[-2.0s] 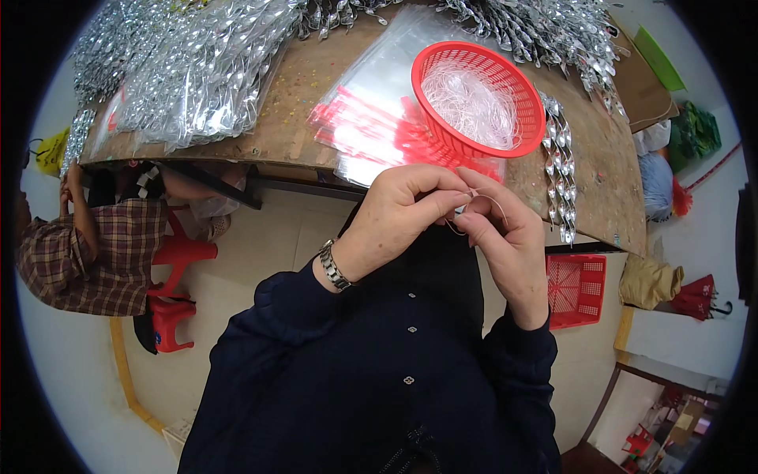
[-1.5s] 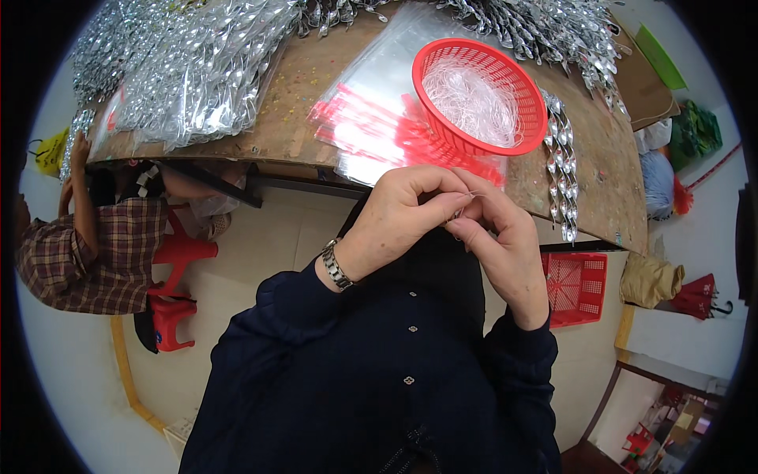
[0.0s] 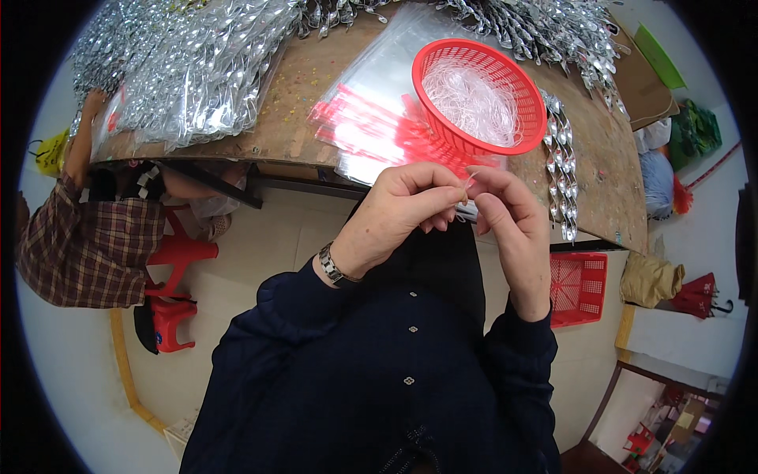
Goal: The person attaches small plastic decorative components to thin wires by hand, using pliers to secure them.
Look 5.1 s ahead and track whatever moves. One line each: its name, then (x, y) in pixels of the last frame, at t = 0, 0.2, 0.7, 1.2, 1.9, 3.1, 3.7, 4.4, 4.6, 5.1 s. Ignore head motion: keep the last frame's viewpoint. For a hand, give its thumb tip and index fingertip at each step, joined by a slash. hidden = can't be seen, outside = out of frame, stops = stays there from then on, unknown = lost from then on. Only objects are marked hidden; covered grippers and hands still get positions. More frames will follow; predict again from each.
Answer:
thin white string: (469, 182) (471, 184) (470, 192) (472, 194) (478, 197) (479, 189) (489, 187) (491, 187) (491, 191) (489, 195)
right hand: (480, 197)/(474, 170) (479, 191)/(471, 176) (483, 188)/(479, 187) (488, 186)/(484, 187) (493, 187)/(482, 165) (492, 187)/(492, 189) (497, 187)/(494, 187) (537, 173)/(498, 177) (528, 178)/(493, 191) (500, 188)/(498, 209)

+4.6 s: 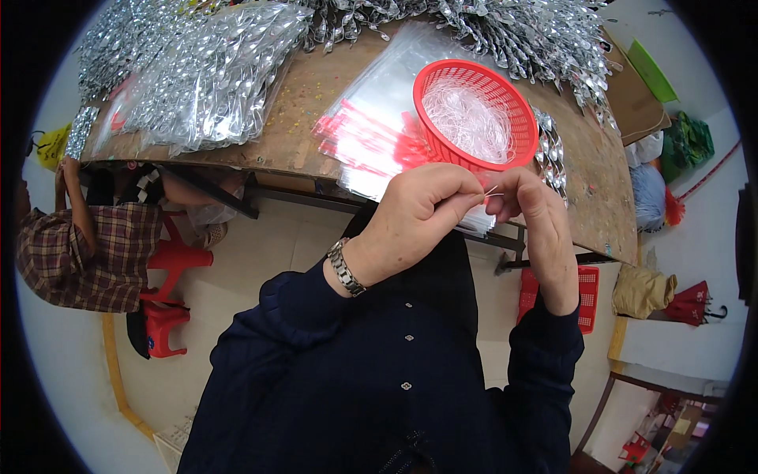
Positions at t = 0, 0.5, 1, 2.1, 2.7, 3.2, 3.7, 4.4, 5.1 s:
right hand: (528, 178)/(493, 191) (501, 188)/(498, 209) (510, 193)/(502, 204) (501, 193)/(497, 195) (498, 190)/(496, 192) (525, 174)/(501, 174) (509, 178)/(490, 198) (495, 189)/(484, 186) (498, 189)/(490, 191)

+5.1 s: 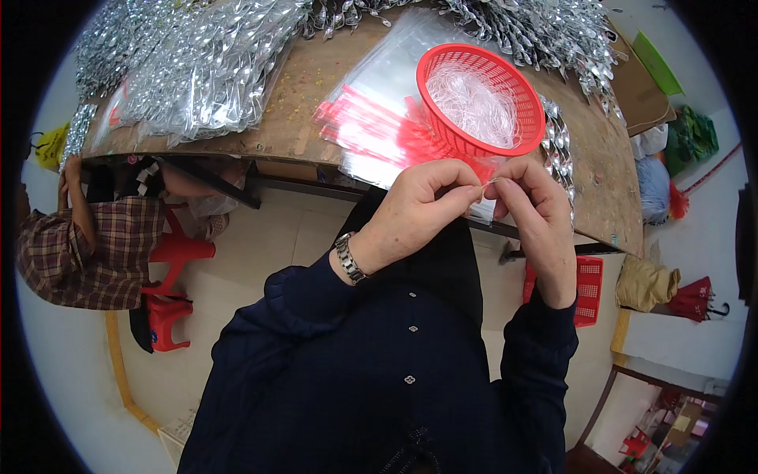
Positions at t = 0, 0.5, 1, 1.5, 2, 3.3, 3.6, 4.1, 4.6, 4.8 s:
thin white string: (488, 185) (489, 187) (493, 191) (499, 178) (484, 178) (484, 201) (484, 203) (484, 200) stops
left hand: (474, 193)/(480, 197) (475, 194)/(480, 200) (478, 195)/(484, 198) (473, 183)/(478, 183) (470, 185)/(476, 183) (473, 199)/(481, 205) (476, 208)/(481, 217) (473, 202)/(476, 208) stops
right hand: (502, 182)/(494, 184) (508, 178)/(494, 179) (508, 191)/(505, 197) (532, 190)/(524, 191) (493, 206)/(496, 202) (496, 206)/(494, 206) (493, 206)/(493, 204) (503, 206)/(501, 200) (493, 207)/(494, 203) (492, 207)/(494, 204)

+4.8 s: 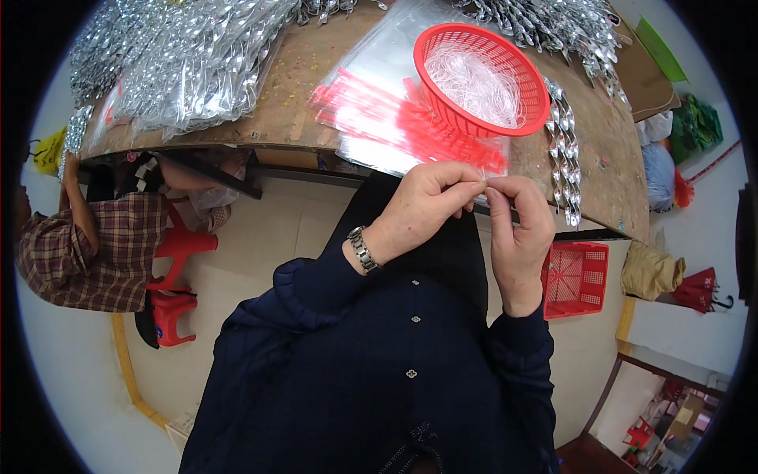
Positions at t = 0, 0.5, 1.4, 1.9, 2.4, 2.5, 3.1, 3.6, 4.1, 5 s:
silver twisted spiral strip: hidden hidden hidden hidden hidden hidden (452, 193) (422, 216) (430, 219) (558, 197)
thin white string: (484, 179) (487, 182) (487, 184) (484, 187) (489, 186) (492, 189) (534, 184) (534, 181) (538, 190) (569, 193)
left hand: (478, 187)/(486, 189) (480, 190)/(486, 192) (479, 183)/(487, 187) (485, 191)/(491, 193) (484, 189)/(488, 192) (487, 195)/(490, 199) (451, 181)/(455, 188) (442, 173)/(446, 180) (448, 181)/(451, 188) (547, 139)/(557, 122)
right hand: (496, 189)/(498, 186) (498, 189)/(502, 187) (499, 187)/(495, 185) (499, 187)/(491, 183) (504, 187)/(492, 181) (510, 184)/(504, 182) (635, 191)/(628, 193) (639, 199)/(635, 201) (633, 200)/(628, 205) (547, 217)/(543, 219)

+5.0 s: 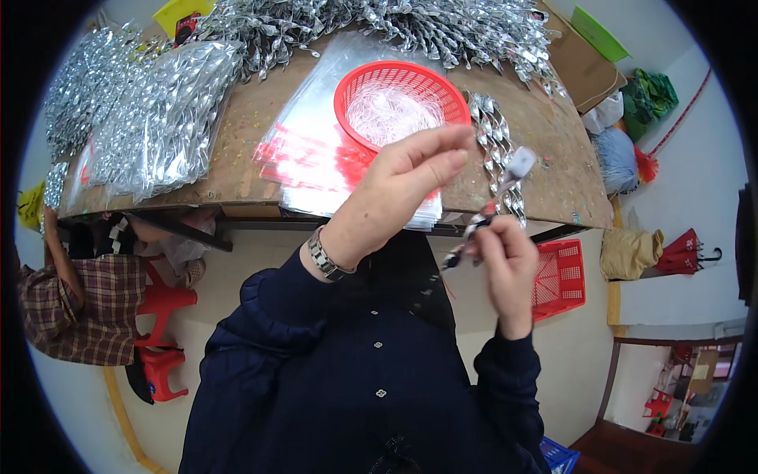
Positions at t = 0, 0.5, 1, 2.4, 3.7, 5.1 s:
silver twisted spiral strip: (488, 209) (508, 161) (499, 153) (484, 117) hidden hidden
silver twisted spiral strip: hidden hidden hidden (291, 57) (328, 198) (352, 179)
left hand: (455, 158)/(468, 138) (403, 208)/(420, 198) (301, 103)/(305, 95) (278, 93)/(276, 94) (332, 184)/(350, 179) (370, 164)/(385, 159)
right hand: (482, 230)/(479, 232) (510, 137)/(509, 142) (494, 123)/(500, 125) (479, 156)/(480, 150) (390, 219)/(388, 207) (431, 105)/(429, 109)

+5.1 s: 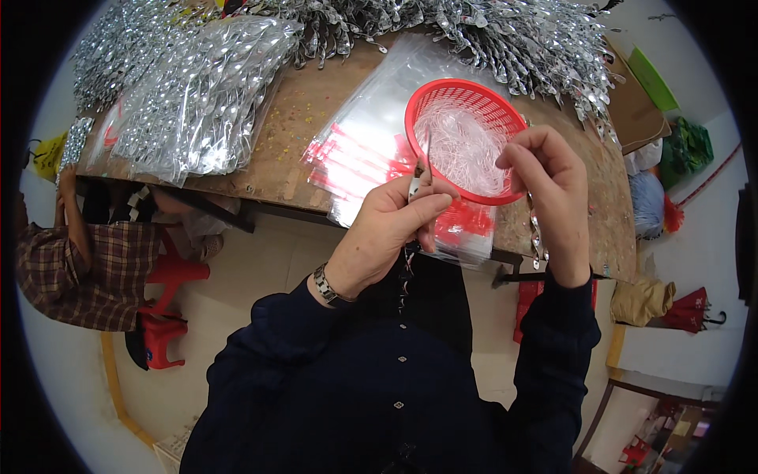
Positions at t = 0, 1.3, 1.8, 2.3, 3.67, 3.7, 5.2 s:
silver twisted spiral strip: (413, 207) (420, 221) (445, 216) (450, 219) (458, 234) (458, 235) (443, 253)
thin white string: (500, 169) (483, 214) (482, 214) (465, 216) (476, 217) (476, 217) (446, 243)
left hand: (436, 197)/(449, 192) (418, 183)/(454, 200) (436, 210)/(456, 204) (448, 234)/(454, 224) (454, 259)/(461, 239) (455, 260)/(460, 241) (421, 213)/(429, 213)
right hand: (511, 149)/(507, 152) (493, 221)/(493, 221) (490, 226)/(493, 226) (484, 227)/(488, 228) (482, 229)/(485, 227) (482, 229)/(485, 227) (479, 265)/(477, 243)

